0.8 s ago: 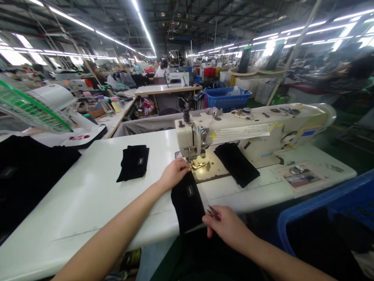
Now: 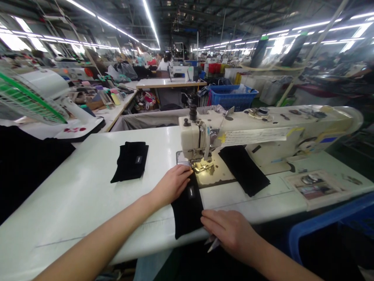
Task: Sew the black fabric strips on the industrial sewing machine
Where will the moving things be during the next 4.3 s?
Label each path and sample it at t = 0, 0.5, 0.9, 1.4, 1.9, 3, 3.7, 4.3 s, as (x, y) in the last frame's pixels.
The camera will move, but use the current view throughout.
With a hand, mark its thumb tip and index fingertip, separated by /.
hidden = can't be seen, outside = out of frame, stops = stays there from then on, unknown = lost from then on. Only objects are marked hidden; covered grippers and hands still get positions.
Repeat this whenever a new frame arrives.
thread snips: (212, 244) (213, 239) (212, 238) (213, 238) (213, 238) (215, 246) (207, 213) (201, 189)
black fabric strip with label: (188, 205) (189, 203) (189, 202) (189, 202) (189, 202) (187, 190) (184, 174) (181, 160)
left hand: (190, 178)/(197, 173) (190, 177)/(196, 172) (190, 177)/(197, 172) (190, 177)/(196, 171) (190, 176)/(196, 171) (191, 233)/(202, 221) (194, 213)/(199, 200) (191, 189)/(194, 181)
right hand: (209, 227)/(201, 221) (210, 223)/(203, 218) (210, 225)/(203, 218) (210, 223)/(202, 218) (210, 223)/(202, 218) (210, 231)/(203, 222) (203, 206)/(198, 201) (199, 185)/(197, 183)

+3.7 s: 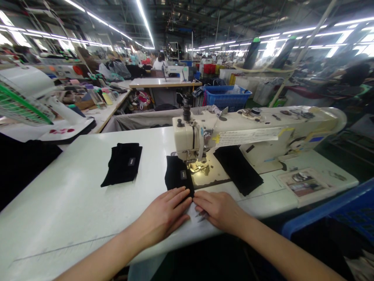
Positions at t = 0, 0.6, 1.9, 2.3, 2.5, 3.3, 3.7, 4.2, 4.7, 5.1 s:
thread snips: (202, 215) (196, 191) (197, 190) (200, 203) (205, 204) (213, 198) (246, 180) (277, 173) (220, 227) (215, 231)
black fabric strip with label: (179, 176) (175, 162) (172, 153) (170, 156) (171, 161) (123, 161) (120, 163) stops
black fabric strip with label: (238, 169) (238, 169) (238, 169) (238, 169) (238, 169) (238, 169) (236, 165) (221, 209) (183, 218) (179, 212)
left hand: (189, 215)/(193, 202) (186, 191)/(189, 182) (183, 175)/(187, 169) (180, 181)/(183, 168) (173, 174)/(176, 169) (128, 151)/(115, 140) (174, 183)/(186, 171) (226, 186)/(227, 183) (181, 184)/(184, 177) (183, 173)/(182, 172)
right hand: (198, 208)/(192, 203) (194, 187)/(192, 184) (195, 183)/(194, 181) (200, 196)/(196, 191) (205, 198)/(200, 194) (212, 192)/(213, 189) (250, 179)/(245, 174) (249, 168)/(240, 161) (201, 236)/(210, 239) (199, 238)/(204, 245)

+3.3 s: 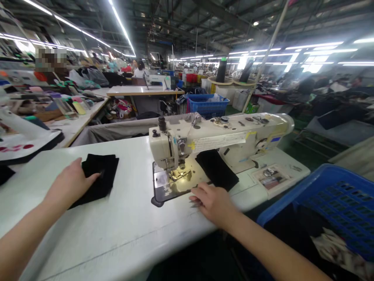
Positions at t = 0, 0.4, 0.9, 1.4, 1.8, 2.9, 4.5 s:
thread snips: (195, 204) (224, 181) (239, 172) (201, 231) (196, 236) (189, 249) (189, 257)
black fabric strip with label: (218, 169) (214, 168) (197, 212) (164, 229) (160, 223) (165, 216) (162, 202)
left hand: (103, 166)/(87, 155) (154, 194)/(164, 180) (200, 190)/(202, 187) (159, 194)/(163, 186) (163, 183)/(162, 182) (168, 190)/(174, 184) unknown
right hand: (193, 198)/(195, 195) (226, 180)/(223, 176) (216, 171)/(211, 165) (183, 244)/(192, 245) (181, 246)/(186, 253) (186, 232)/(178, 228) (184, 241)/(179, 233)

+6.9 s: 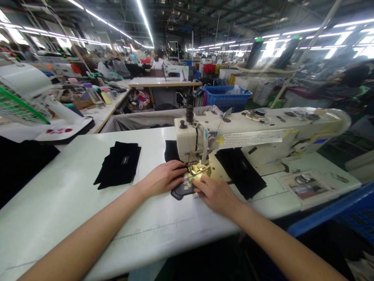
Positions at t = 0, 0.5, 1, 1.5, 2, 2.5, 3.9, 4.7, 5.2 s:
thread snips: (198, 194) (198, 198) (198, 198) (241, 195) (248, 195) (254, 187) (239, 242) (211, 244) (208, 250)
black fabric strip with label: (173, 155) (172, 154) (172, 153) (170, 163) (167, 162) (110, 161) stops
black fabric strip with label: (241, 172) (241, 172) (241, 172) (239, 167) (239, 168) (239, 167) (197, 224) (183, 215) (183, 211)
left hand: (184, 179)/(189, 172) (184, 178)/(189, 172) (184, 178)/(189, 171) (175, 180)/(178, 175) (160, 154)/(157, 155) (145, 156)/(138, 155) (196, 193)/(192, 189) (185, 177)/(187, 175) (185, 180)/(192, 178)
right hand: (197, 190)/(196, 186) (197, 193)/(195, 188) (197, 192)/(194, 187) (229, 191)/(234, 179) (242, 188)/(244, 182) (251, 180)/(249, 177) (219, 249)/(234, 254) (197, 246)/(207, 242) (203, 234)/(197, 227)

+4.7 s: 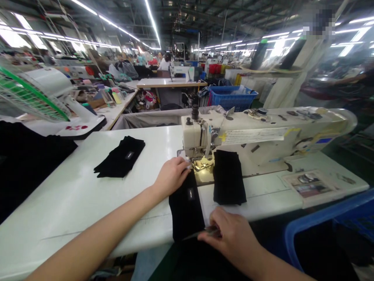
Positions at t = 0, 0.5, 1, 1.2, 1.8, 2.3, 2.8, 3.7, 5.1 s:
thread snips: (212, 231) (209, 236) (209, 234) (209, 234) (209, 234) (211, 239) (208, 222) (201, 192) (200, 192)
black fabric strip with label: (187, 205) (187, 201) (187, 199) (187, 199) (187, 196) (186, 187) (185, 178) (182, 161) (179, 149)
stack of black fabric strips: (229, 179) (229, 179) (229, 179) (229, 179) (229, 179) (229, 179) (229, 179) (227, 166) (229, 165)
left hand: (189, 172)/(191, 169) (189, 174)/(195, 172) (190, 173)/(196, 171) (190, 172)/(195, 171) (189, 173)/(194, 169) (190, 224)/(201, 215) (193, 214)/(200, 205) (190, 188)/(194, 181) (188, 169)/(192, 165)
right hand: (199, 231)/(209, 230) (205, 222)/(199, 216) (206, 220)/(200, 214) (206, 219)/(200, 214) (206, 220)/(200, 213) (206, 223)/(201, 217) (205, 211)/(201, 207) (200, 187)/(198, 184) (199, 185)/(197, 179)

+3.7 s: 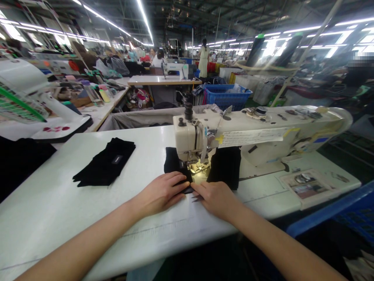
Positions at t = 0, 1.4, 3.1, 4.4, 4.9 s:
thread snips: (198, 198) (196, 198) (237, 191) hidden (224, 223)
black fabric strip with label: (176, 165) (172, 152) (138, 160) (102, 163) (102, 163)
black fabric strip with label: (225, 168) (225, 168) (225, 168) (213, 221) (187, 216)
left hand: (185, 195)/(190, 187) (182, 174)/(187, 169) (136, 153)/(128, 150) (220, 246)/(220, 208) (179, 188)/(180, 183)
right hand: (196, 194)/(194, 189) (195, 191)/(193, 184) (240, 186)/(230, 176) (230, 232)/(217, 215) (206, 232)/(209, 233)

